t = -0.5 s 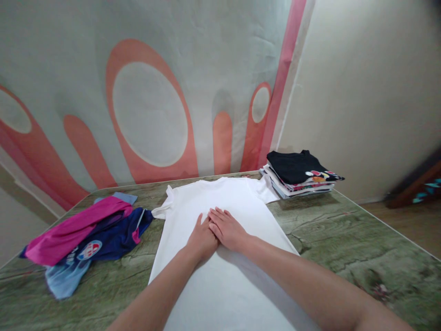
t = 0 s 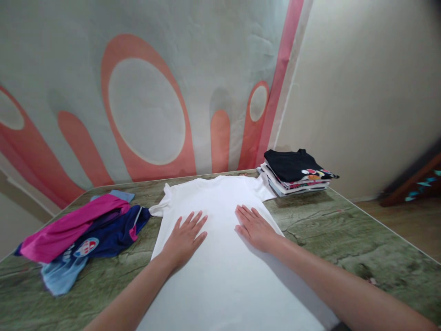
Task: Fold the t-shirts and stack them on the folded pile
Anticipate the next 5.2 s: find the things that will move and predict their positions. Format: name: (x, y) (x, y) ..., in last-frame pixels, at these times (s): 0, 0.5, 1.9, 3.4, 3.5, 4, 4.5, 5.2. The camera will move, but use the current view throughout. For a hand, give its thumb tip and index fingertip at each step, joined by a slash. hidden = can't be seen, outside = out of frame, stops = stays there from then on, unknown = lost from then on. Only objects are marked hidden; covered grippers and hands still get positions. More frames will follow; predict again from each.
left hand: (205, 235)/(208, 218) (187, 243)/(189, 223) (188, 269)/(189, 240) (201, 291)/(204, 258) (193, 297)/(197, 262) (177, 301)/(179, 263) (211, 210)/(214, 200) (200, 203)/(199, 191)
right hand: (238, 227)/(236, 211) (250, 229)/(247, 212) (257, 251)/(252, 227) (256, 278)/(249, 247) (262, 276)/(256, 246) (276, 274)/(269, 243) (217, 212)/(213, 201) (238, 192)/(238, 186)

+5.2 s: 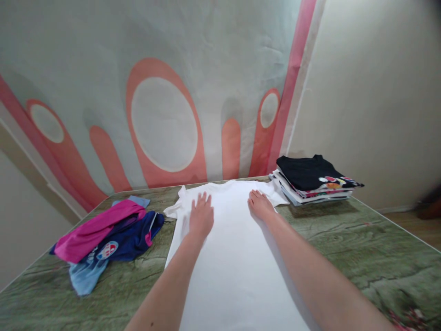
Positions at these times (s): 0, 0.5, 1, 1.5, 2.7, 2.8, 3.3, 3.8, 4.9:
left hand: (212, 210)/(211, 198) (237, 226)/(239, 215) (202, 213)/(198, 204) (213, 218)/(213, 207) (206, 192)/(203, 186) stops
right hand: (250, 200)/(250, 193) (235, 207)/(233, 200) (247, 202)/(248, 194) (233, 213)/(231, 204) (239, 187)/(241, 183) (238, 187)/(239, 183) (237, 188)/(239, 183) (232, 193)/(228, 189) (256, 227)/(250, 213)

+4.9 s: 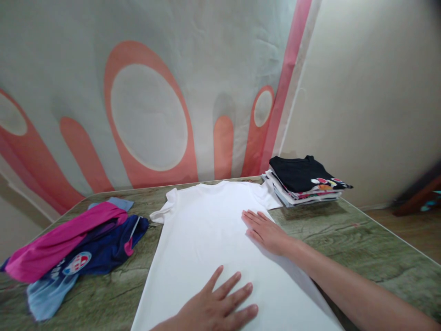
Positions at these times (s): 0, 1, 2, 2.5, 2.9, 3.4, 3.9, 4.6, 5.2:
left hand: outside/(261, 314) (187, 254)/(194, 237) unknown
right hand: (248, 232)/(242, 217) (267, 290)/(248, 267) (242, 215)/(241, 204) (238, 219)/(236, 207) (240, 217)/(240, 205) (234, 228)/(229, 212) (242, 218)/(238, 208) (264, 264)/(257, 238) (270, 326)/(256, 281)

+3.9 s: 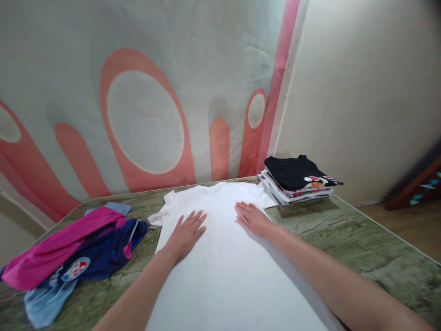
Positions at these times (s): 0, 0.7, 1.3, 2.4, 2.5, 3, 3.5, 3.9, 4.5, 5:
left hand: (203, 228)/(206, 215) (184, 289)/(183, 257) outside/(210, 295) outside outside/(208, 300) (204, 264)/(201, 239) (175, 279)/(171, 253) outside/(223, 282) outside/(184, 299) (213, 243)/(220, 226)
right hand: (240, 217)/(235, 207) (261, 260)/(255, 235) (267, 318)/(254, 275) outside/(269, 301) (268, 302)/(253, 269) (241, 242)/(240, 223) (259, 244)/(256, 226) (232, 320)/(220, 281) (280, 302)/(270, 267) (241, 281)/(236, 246)

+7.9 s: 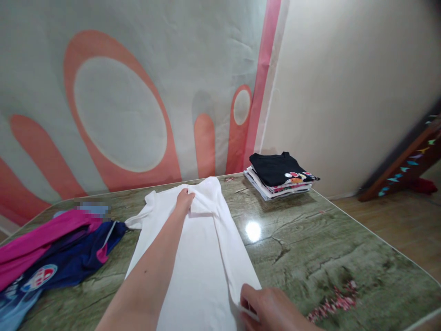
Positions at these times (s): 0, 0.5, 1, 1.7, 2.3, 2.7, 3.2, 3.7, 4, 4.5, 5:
white t-shirt: (194, 251) (192, 257) (190, 249) (187, 240) stops
right hand: (251, 319)/(244, 310) (237, 322)/(239, 327) (224, 188)/(219, 188) (221, 180)/(220, 175) (218, 179)/(214, 176) (216, 188)/(211, 186) (213, 210)/(204, 205) (219, 210)/(208, 203) (221, 210)/(209, 202) (216, 209)/(208, 203) (217, 210)/(208, 205)

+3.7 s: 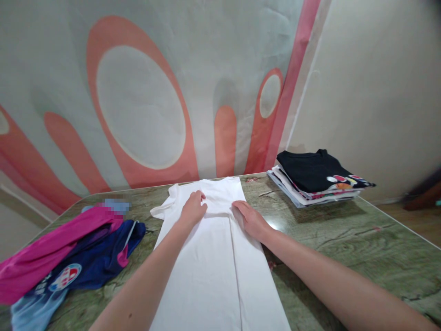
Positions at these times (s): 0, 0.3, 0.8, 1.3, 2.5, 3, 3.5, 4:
white t-shirt: (209, 249) (210, 250) (210, 253) (210, 252) (210, 258) stops
left hand: (203, 207)/(205, 199) (214, 218)/(214, 212) (210, 213)/(214, 214) (226, 219)/(230, 222) (226, 231)/(231, 227) (232, 216)/(228, 211) (231, 224)/(232, 215) (230, 226)/(234, 220)

